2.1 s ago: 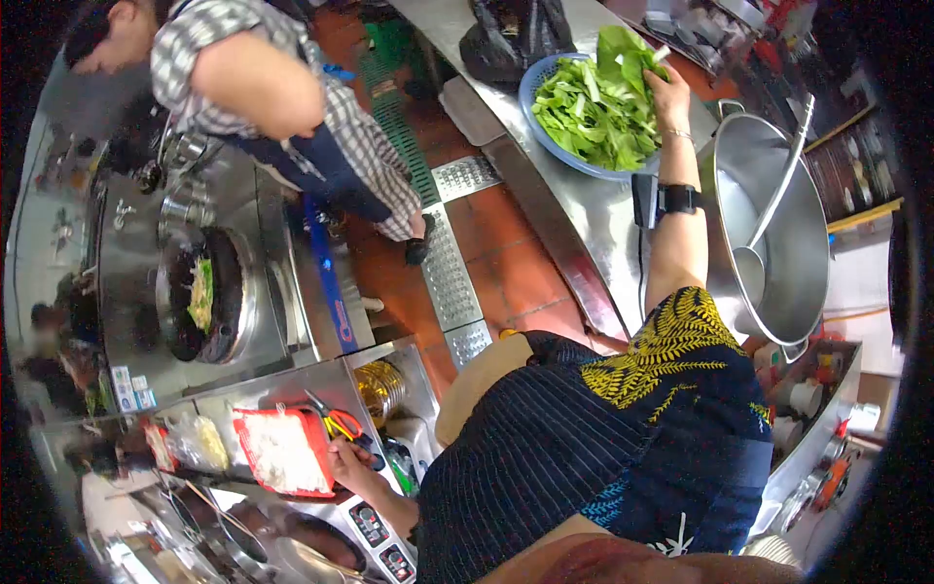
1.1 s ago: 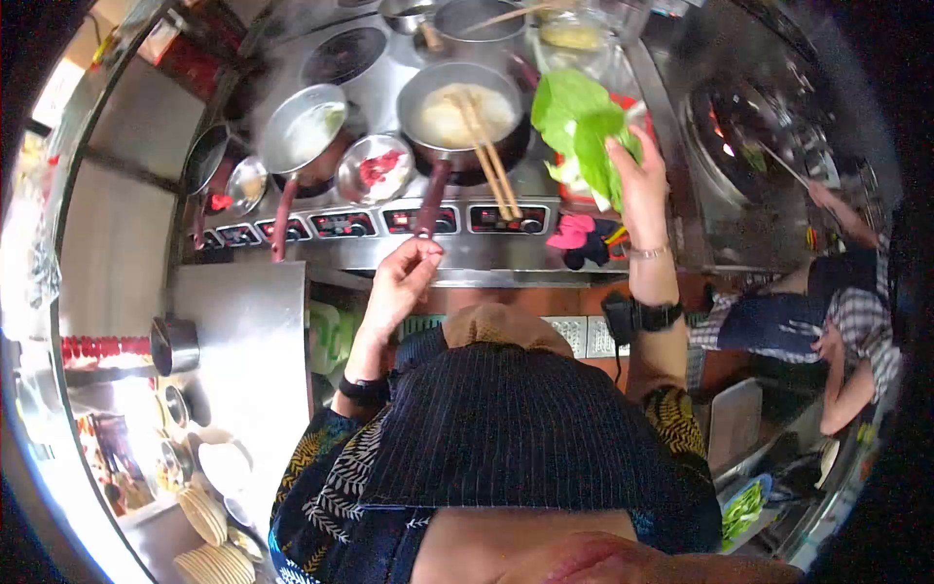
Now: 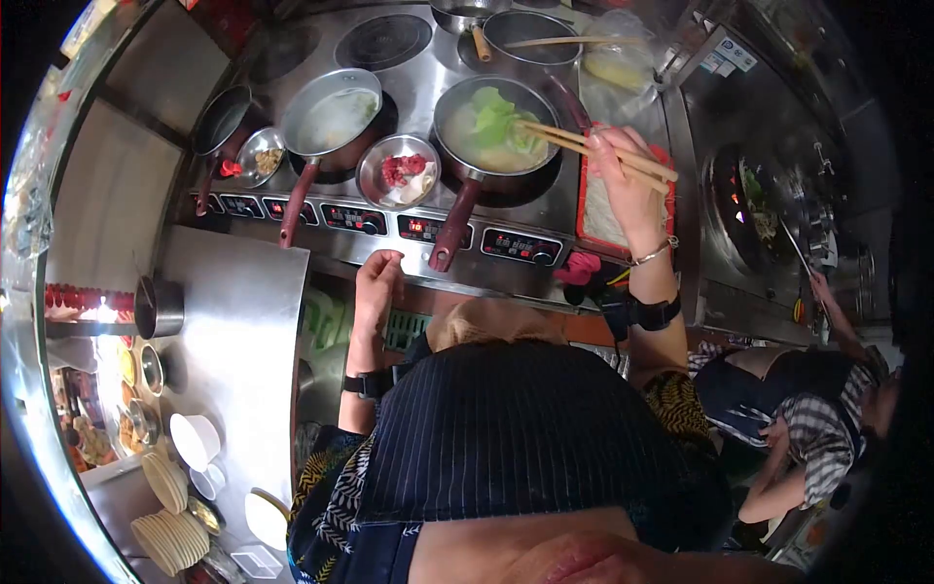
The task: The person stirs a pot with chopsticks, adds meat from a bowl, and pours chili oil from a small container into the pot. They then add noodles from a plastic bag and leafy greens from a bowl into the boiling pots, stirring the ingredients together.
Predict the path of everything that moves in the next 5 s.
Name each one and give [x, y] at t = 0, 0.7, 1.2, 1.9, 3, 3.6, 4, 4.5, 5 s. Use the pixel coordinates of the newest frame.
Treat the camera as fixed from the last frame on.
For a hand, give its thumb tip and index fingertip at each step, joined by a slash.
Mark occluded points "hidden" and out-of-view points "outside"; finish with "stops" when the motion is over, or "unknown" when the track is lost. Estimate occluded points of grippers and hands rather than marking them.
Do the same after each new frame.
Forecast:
bunch of leafy greens: [499, 120] [523, 135] [510, 124] [547, 131] [534, 130] stops
pair of long wooden chopsticks: [595, 150] [570, 190] [566, 177] [598, 192] [552, 216] [562, 210] [571, 202] [570, 209] [573, 188]
small steel bowl: [398, 172] [398, 172] [399, 172] [387, 186] [449, 117] [452, 119] [443, 117] stops
portion of sliced raw meat: [404, 172] [404, 172] [404, 171] [395, 185] [463, 116] [470, 113] [529, 107] [534, 125] [534, 125]
left hand: [398, 256]/[403, 257] [405, 256]/[408, 260] [368, 195]/[366, 195] [356, 209]/[348, 201] [420, 142]/[413, 136] [421, 136]/[414, 131] [414, 139]/[407, 131] [410, 135]/[402, 127] [408, 139]/[398, 131]
right hand: [587, 143]/[587, 142] [572, 196]/[575, 191] [559, 174]/[561, 169] [600, 183]/[598, 183] [581, 220]/[569, 210] [577, 219]/[572, 208] [582, 212]/[578, 199] [588, 214]/[579, 204] [586, 193]/[582, 182]

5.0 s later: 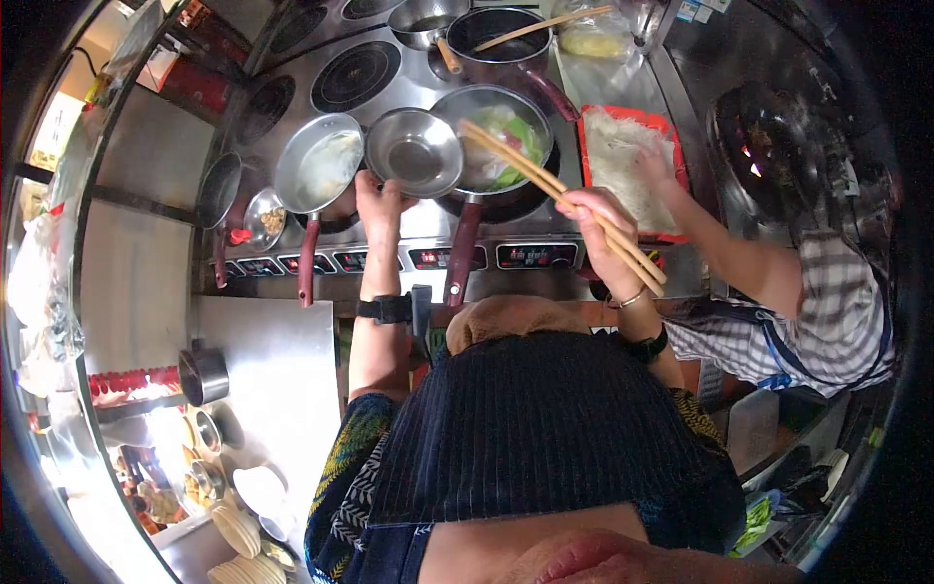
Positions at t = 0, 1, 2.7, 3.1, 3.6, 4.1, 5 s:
pair of long wooden chopsticks: [563, 201] [584, 169] [534, 207] [571, 172] [565, 179] stops
small steel bowl: [414, 152] [306, 430] [276, 436] stops
steel container of chili oil: [203, 375] [203, 375] [207, 384] [218, 387] [342, 287] [408, 177] [405, 167]
metal ladle: hidden hidden [203, 359] [211, 353] [327, 244] [465, 167] [452, 187]
left hand: [393, 180]/[382, 174] [318, 450]/[316, 441] [230, 417]/[232, 408] [226, 424]/[223, 413] [308, 346]/[295, 333] [373, 221]/[367, 184] [374, 204]/[371, 164]
right hand: [577, 205]/[571, 195] [571, 166]/[568, 158] [543, 194]/[536, 192] [588, 165]/[577, 164] [535, 239]/[525, 222] [499, 191]/[499, 145] [484, 209]/[470, 189]

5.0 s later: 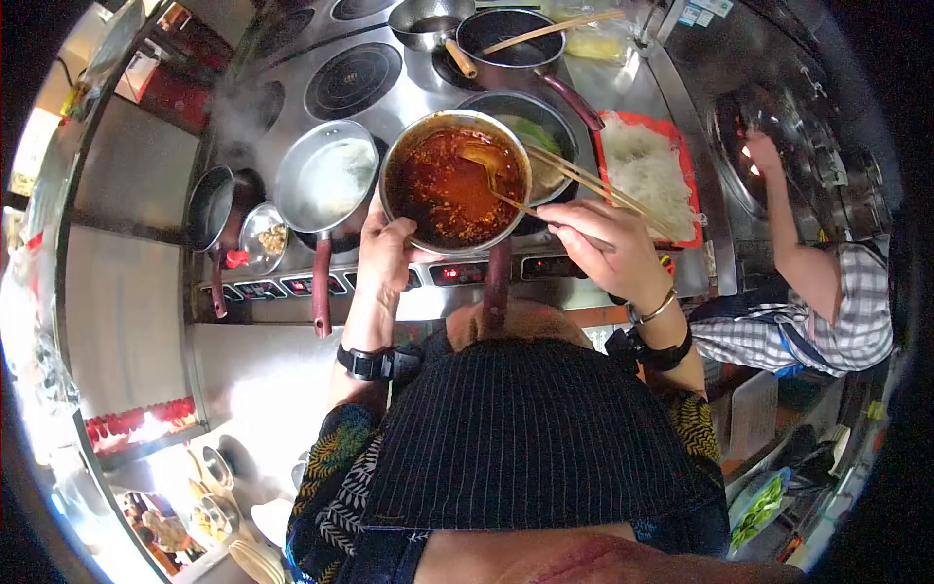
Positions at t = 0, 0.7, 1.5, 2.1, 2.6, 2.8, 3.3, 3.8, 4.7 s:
steel container of chili oil: [455, 182] [448, 184] [437, 184] [408, 182] [407, 190] [408, 189] [411, 187] [415, 177] [423, 173]
metal ladle: [525, 209] [525, 216] [524, 186] [562, 145] [552, 206] [556, 211] [576, 192] [581, 126] [502, 159]
left hand: [413, 223]/[403, 178] [409, 227]/[396, 182] [400, 227]/[391, 189] [377, 226]/[366, 193] [375, 236]/[365, 203] [377, 236]/[368, 202] [377, 233]/[369, 201] [381, 223]/[371, 188] [386, 212]/[377, 178]
right hand: [560, 232]/[547, 211] [587, 211]/[556, 213] [620, 210]/[591, 202] [656, 190]/[630, 176] [584, 237]/[574, 226] [589, 242]/[579, 231] [625, 220]/[609, 214] [672, 188]/[655, 176] [605, 184]/[585, 180]

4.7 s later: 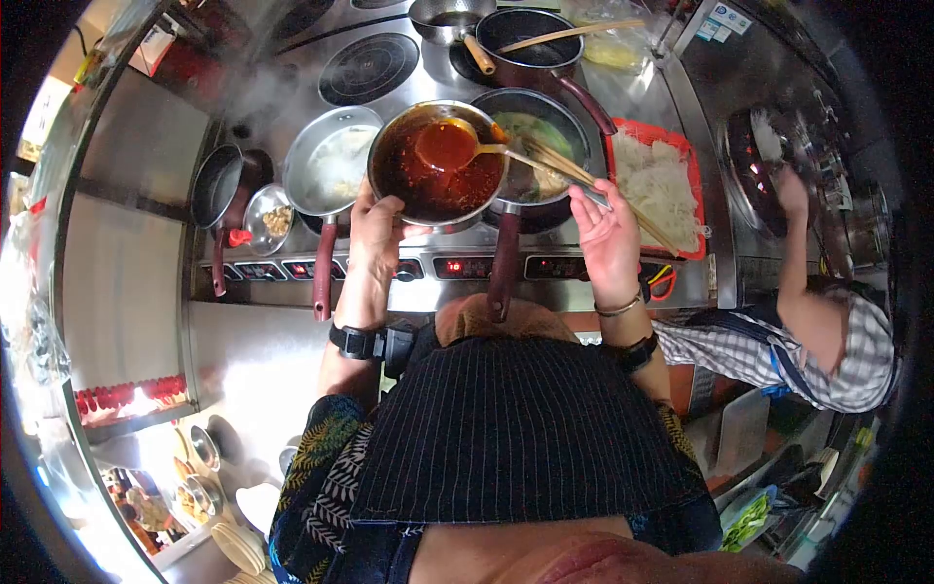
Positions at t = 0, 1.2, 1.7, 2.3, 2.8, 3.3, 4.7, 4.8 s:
pair of long wooden chopsticks: [598, 191] [598, 191] [598, 191] [598, 191] [598, 191] [598, 191] [645, 181] [633, 179]
steel container of chili oil: [438, 165] [412, 176] [411, 175] [415, 177] [423, 176] [368, 209] [250, 375] [250, 373]
metal ladle: [518, 158] [560, 200] [557, 218] [585, 197] [569, 131] [433, 216] [236, 336] [237, 336]
left hand: [398, 201]/[391, 166] [388, 214]/[378, 184] [388, 216]/[379, 184] [390, 220]/[379, 189] [389, 222]/[376, 184] [322, 281]/[302, 241] [258, 416]/[256, 415] [270, 395]/[264, 390]
right hand: [617, 190]/[597, 185] [613, 219]/[598, 218] [598, 255]/[587, 246] [647, 230]/[629, 224] [672, 202]/[653, 189] [540, 240]/[525, 218] [635, 173]/[627, 169] [617, 170]/[607, 165]

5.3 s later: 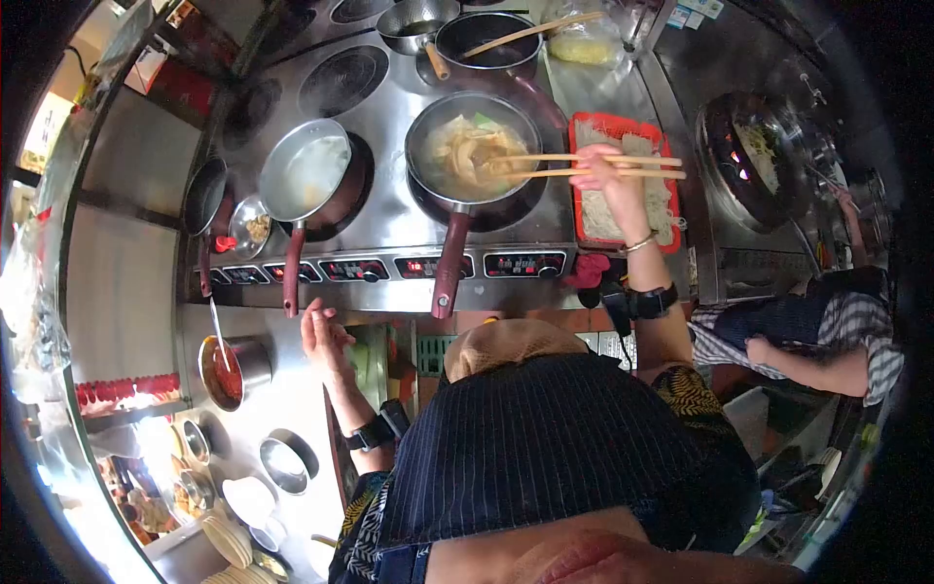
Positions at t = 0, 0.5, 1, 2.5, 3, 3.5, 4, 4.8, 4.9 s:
pair of long wooden chopsticks: [587, 166] [561, 152] [549, 176] [567, 173] stops
clear plastic bag of noodles: [584, 41] [584, 41] [584, 41] [701, 101] [670, 205] [668, 206] [672, 201] [676, 210] [669, 207]
handful of yellow noodles: hidden hidden hidden hidden hidden hidden hidden [696, 209] [674, 198]
left hand: [313, 311]/[315, 300] [380, 259]/[388, 251] [388, 252]/[391, 247] [397, 210]/[389, 204] [676, 301]/[684, 293] [659, 214]/[657, 212] [713, 215]/[724, 195] [692, 236]/[688, 225] [668, 192]/[659, 190]
right hand: [589, 153]/[579, 153] [576, 148]/[568, 148] [592, 183]/[580, 158] [744, 16]/[731, 14] [733, 211]/[732, 194] [728, 199]/[725, 197] [734, 203]/[725, 197] [762, 225]/[749, 209] [759, 225]/[746, 210]

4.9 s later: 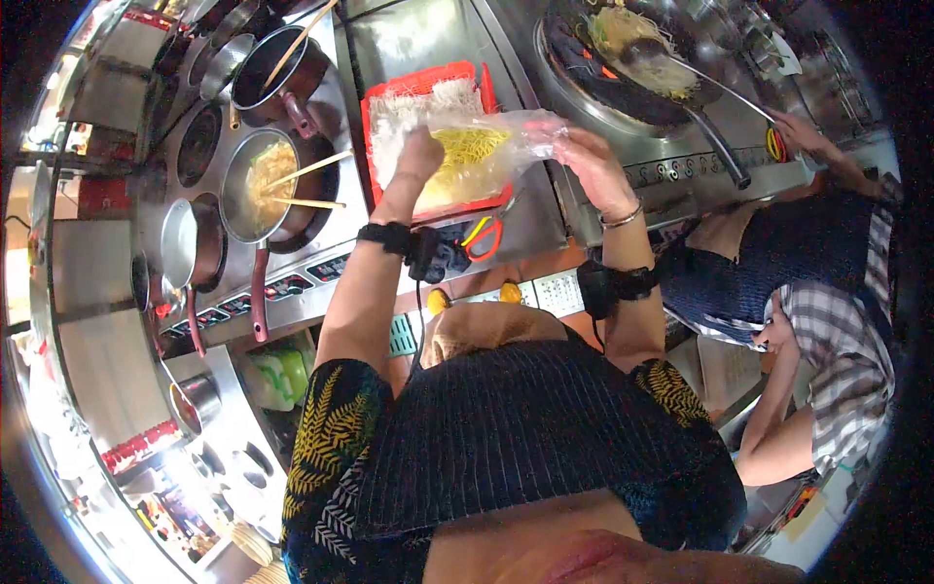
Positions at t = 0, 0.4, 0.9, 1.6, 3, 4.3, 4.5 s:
pair of long wooden chopsticks: [305, 187] [305, 187] [305, 187] [305, 187] [305, 187] [241, 231] [241, 221]
clear plastic bag of noodles: [470, 156] [464, 155] [448, 154] [439, 159] [419, 170] stops
handful of yellow noodles: [464, 146] [468, 151] [447, 155] [398, 99] hidden [198, 198] [203, 207]
left hand: [447, 144]/[443, 143] [452, 163]/[456, 137] [424, 167]/[424, 162] [372, 73]/[366, 50] unknown
right hand: [555, 147]/[532, 132] [534, 148]/[520, 133] [517, 137]/[506, 123] [510, 102]/[502, 102] unknown

